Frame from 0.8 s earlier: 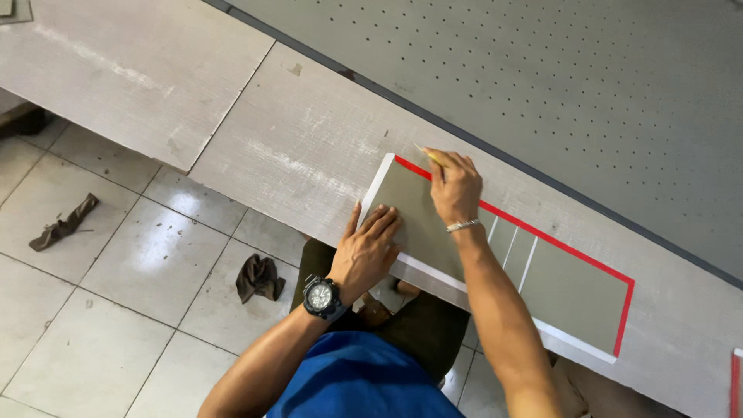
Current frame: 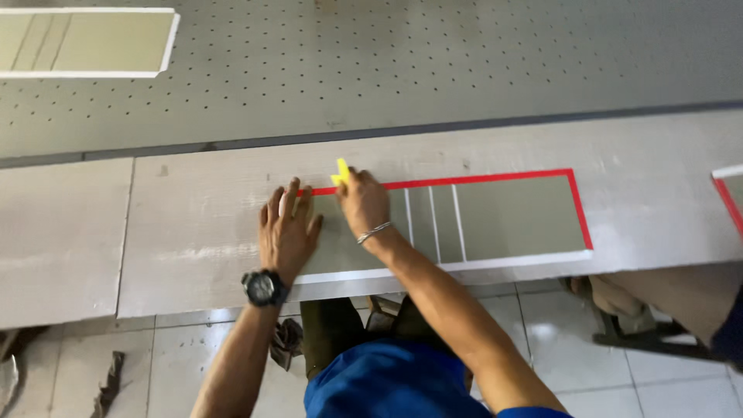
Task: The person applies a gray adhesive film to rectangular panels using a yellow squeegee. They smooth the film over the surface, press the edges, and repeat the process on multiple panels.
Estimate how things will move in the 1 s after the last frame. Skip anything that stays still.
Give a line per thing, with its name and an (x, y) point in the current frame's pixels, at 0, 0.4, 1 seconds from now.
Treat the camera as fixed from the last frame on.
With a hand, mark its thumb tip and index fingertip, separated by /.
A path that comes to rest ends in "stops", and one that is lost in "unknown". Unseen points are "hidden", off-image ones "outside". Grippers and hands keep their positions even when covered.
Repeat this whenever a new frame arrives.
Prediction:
yellow squeegee: (341, 173) (604, 172) (624, 213)
gray panel with red and white edges: (432, 226) (432, 226) (429, 248)
left hand: (320, 218)/(310, 194) (322, 212)/(316, 192) (461, 232)/(442, 188)
right hand: (343, 186)/(349, 174) (592, 178)/(604, 178) (617, 208)/(618, 211)

